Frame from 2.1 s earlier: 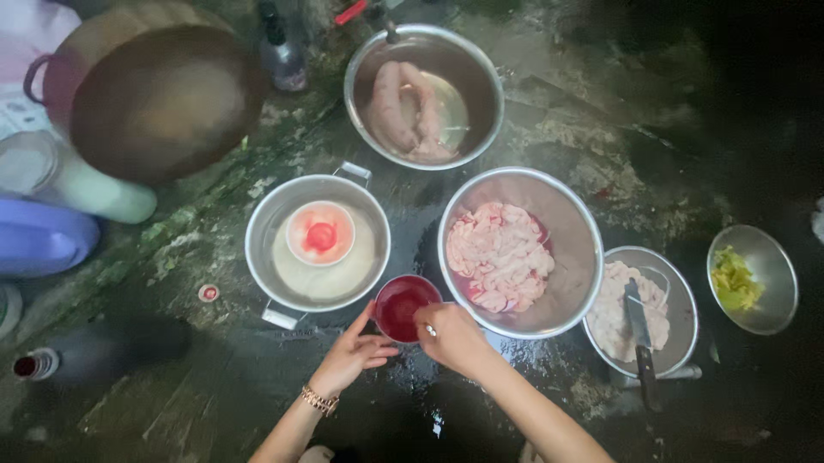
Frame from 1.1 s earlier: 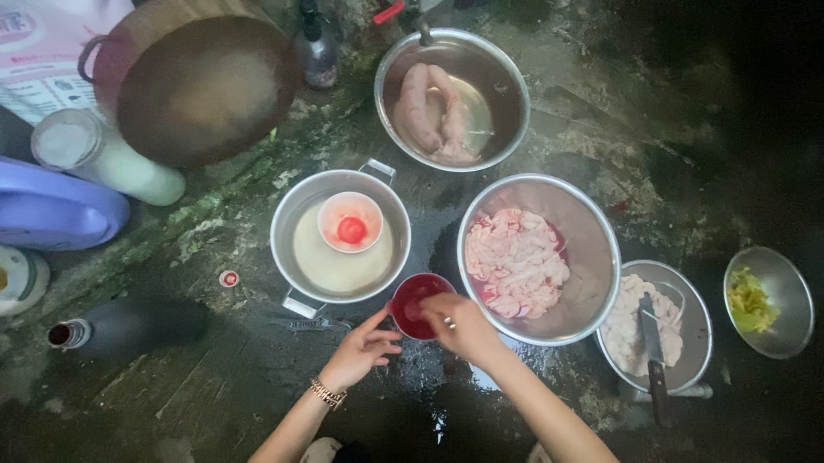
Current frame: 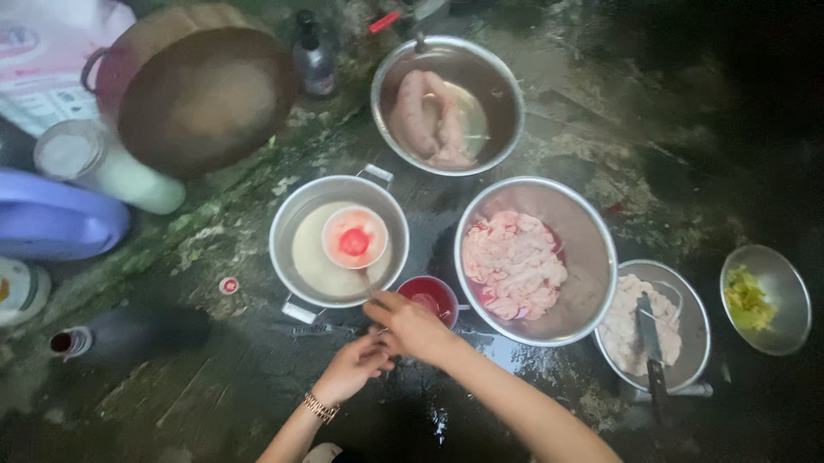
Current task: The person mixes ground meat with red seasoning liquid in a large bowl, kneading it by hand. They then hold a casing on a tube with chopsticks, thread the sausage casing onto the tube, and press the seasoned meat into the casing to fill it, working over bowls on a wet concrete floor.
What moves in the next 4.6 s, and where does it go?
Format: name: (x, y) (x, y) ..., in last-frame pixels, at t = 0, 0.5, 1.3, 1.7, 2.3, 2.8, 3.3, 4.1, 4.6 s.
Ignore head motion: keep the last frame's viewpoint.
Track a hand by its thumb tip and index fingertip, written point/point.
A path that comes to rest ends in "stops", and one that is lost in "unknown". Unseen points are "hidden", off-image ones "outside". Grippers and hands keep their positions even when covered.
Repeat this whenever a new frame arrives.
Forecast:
purple plastic measuring jug of red liquid: (427, 301) (427, 301) (400, 329) (414, 365) (493, 398) (534, 402) stops
pair of metal chopsticks: (373, 296) (354, 272) (342, 285) stops
long pale pink intestine casing: (512, 264) (512, 264) (506, 273) (518, 272) (539, 277) (530, 273) (527, 270) (535, 272) (536, 269)
left hand: (385, 355)/(392, 341) (409, 313)/(418, 307) (496, 262)/(496, 261) (501, 235)/(496, 246) (523, 244)/(528, 249) (530, 270)/(533, 273) (525, 274)/(531, 277) (527, 274)/(528, 268) (531, 276)/(528, 277)
right hand: (381, 339)/(368, 309) (483, 350)/(469, 319) (413, 357)/(420, 340) (432, 379)/(435, 383) (514, 410)/(513, 418) (578, 326)/(578, 305) (558, 278)/(545, 273) (545, 289)/(538, 283) (547, 291)/(540, 287)

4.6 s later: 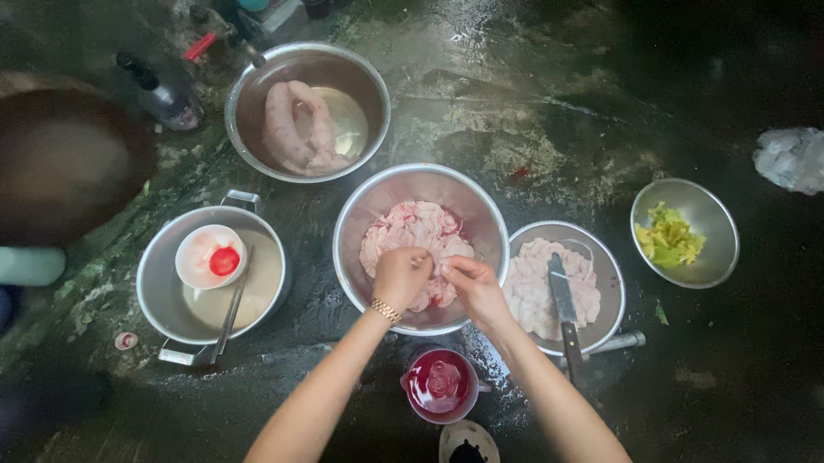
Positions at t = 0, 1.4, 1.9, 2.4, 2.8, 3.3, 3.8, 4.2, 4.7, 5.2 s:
long pale pink intestine casing: (416, 251) (441, 263) (426, 255) (413, 254) (413, 257) (421, 258) (425, 243) (417, 253) stops
left hand: (429, 258)/(430, 259) (406, 50)/(395, 19) (371, 181)/(378, 180) (372, 248)/(370, 247) (423, 283)/(417, 273) (437, 204)/(439, 214) (438, 39)/(441, 76) (420, 189)/(411, 202) (439, 273)/(437, 266) (435, 268)/(432, 264)
right hand: (445, 269)/(439, 267) (456, 377)/(459, 390) (461, 379)/(471, 393) (457, 393)/(473, 400) (479, 399)/(479, 389) (445, 266)/(443, 245) (406, 272)/(403, 268) (431, 265)/(424, 278) (436, 253)/(423, 263) (435, 248)/(415, 266)

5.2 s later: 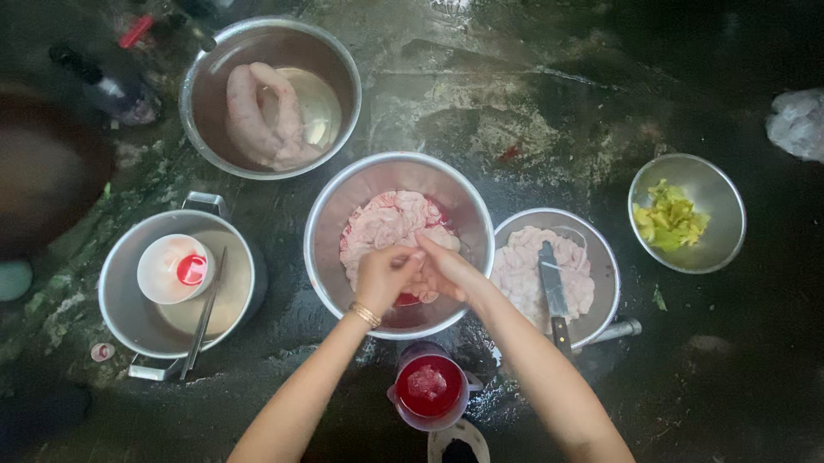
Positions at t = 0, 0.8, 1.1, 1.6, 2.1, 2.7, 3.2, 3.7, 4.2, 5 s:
left hand: (419, 259)/(416, 255) (384, 272)/(387, 270) (412, 276)/(409, 276) (409, 310)/(412, 299) (371, 264)/(371, 252) (356, 218)/(352, 226) (359, 197)/(358, 212) (380, 203)/(395, 190) (385, 223)/(392, 215) (361, 277)/(368, 264)
right hand: (419, 237)/(399, 257) (428, 266)/(424, 262) (424, 274)/(422, 268) (419, 294)/(414, 286) (422, 287)/(420, 276) (385, 306)/(394, 299) (454, 241)/(440, 240) (418, 236)/(411, 233) (423, 239)/(413, 226) (422, 242)/(430, 248)

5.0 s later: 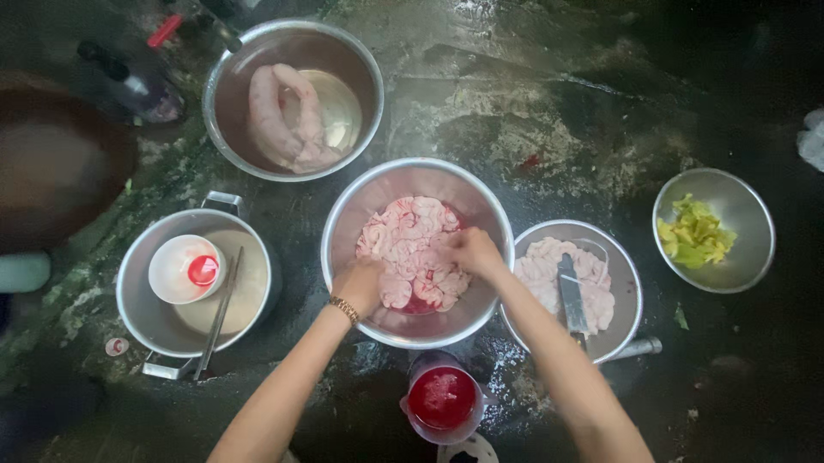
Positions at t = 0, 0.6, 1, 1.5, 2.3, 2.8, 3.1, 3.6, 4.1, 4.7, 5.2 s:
left hand: (375, 282)/(382, 270) (432, 263)/(430, 242) (409, 223)/(436, 223) (406, 265)/(428, 240) (416, 259)/(420, 253) (424, 264)/(428, 264) (428, 265)/(429, 263) (429, 267)/(426, 260) (420, 261)/(422, 253) (428, 267)/(435, 263) (425, 254)/(424, 248)
right hand: (438, 249)/(446, 255) (458, 206)/(443, 208) (459, 232)/(443, 232) (474, 228)/(465, 230) (436, 269)/(434, 257) (434, 275)/(429, 266) (433, 277)/(427, 267) (445, 264)/(434, 262) (450, 263)/(440, 263) (452, 268)/(443, 266) (438, 280)/(430, 277)

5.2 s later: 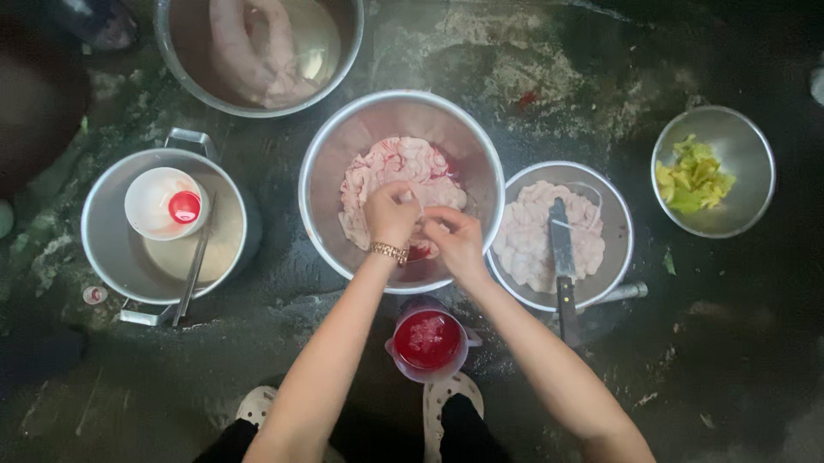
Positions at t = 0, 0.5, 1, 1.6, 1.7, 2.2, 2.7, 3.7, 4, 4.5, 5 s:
purple plastic measuring jug of red liquid: (427, 342) (429, 339) (502, 307) (524, 181) (524, 177) (532, 168) (544, 152) (565, 129) (582, 114) (592, 84) (493, 174)
long pale pink intestine casing: (402, 193) (415, 200) (419, 205) (406, 227) (408, 225) (414, 232) (412, 230) (412, 228) (413, 226) (412, 225) (407, 227)
left hand: (411, 198)/(411, 192) (397, 190)/(398, 195) (396, 196)/(398, 199) (430, 157)/(431, 155) (427, 157)/(429, 154) (417, 198)/(406, 159) (414, 152)/(408, 133) (417, 163)/(406, 119) (421, 123)/(412, 94) (407, 78)/(399, 58) (405, 124)/(398, 120)
right hand: (424, 224)/(417, 222) (452, 338)/(458, 345) (548, 307)/(539, 319) (576, 164)/(576, 191) (572, 154)/(582, 178) (555, 126)/(572, 140) (555, 105)/(574, 125) (562, 74)/(596, 100) (579, 45)/(624, 75) (601, 6)/(628, 42) (539, 179)/(543, 212)

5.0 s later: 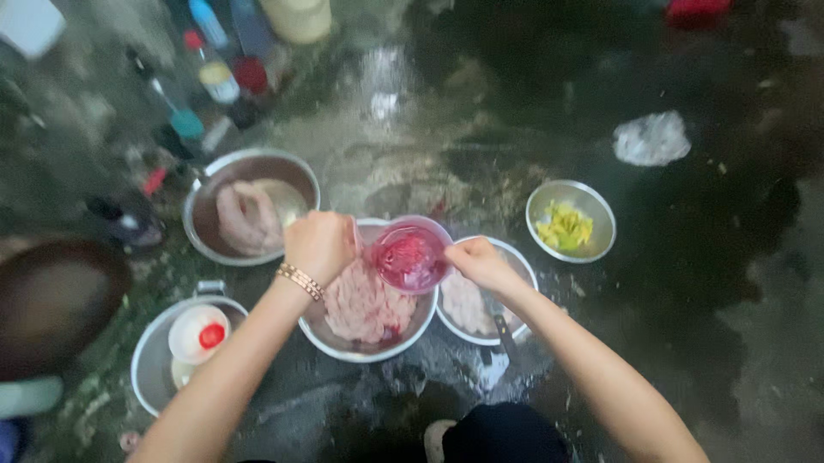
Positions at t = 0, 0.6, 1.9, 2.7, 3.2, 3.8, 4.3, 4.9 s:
purple plastic measuring jug of red liquid: (412, 253) (446, 388) (443, 370) stops
pair of metal chopsticks: hidden hidden (453, 318) (459, 391) (461, 386) (461, 385) (460, 389) (461, 377)
long pale pink intestine casing: (367, 296) (365, 291) (352, 289) (368, 293) stops
left hand: (351, 238)/(348, 237) (310, 271)/(316, 258) (316, 274)/(322, 265) (345, 281)/(347, 279) (346, 285)/(350, 281) (350, 284)/(352, 284) (347, 289)/(348, 290) (347, 290)/(349, 291)
right hand: (446, 251)/(458, 271) (467, 378)/(471, 388) (452, 333)/(442, 329) (462, 388)/(454, 391) (459, 390)/(453, 387) (458, 385)/(451, 384) (453, 383)/(449, 378) (455, 378)/(451, 371)

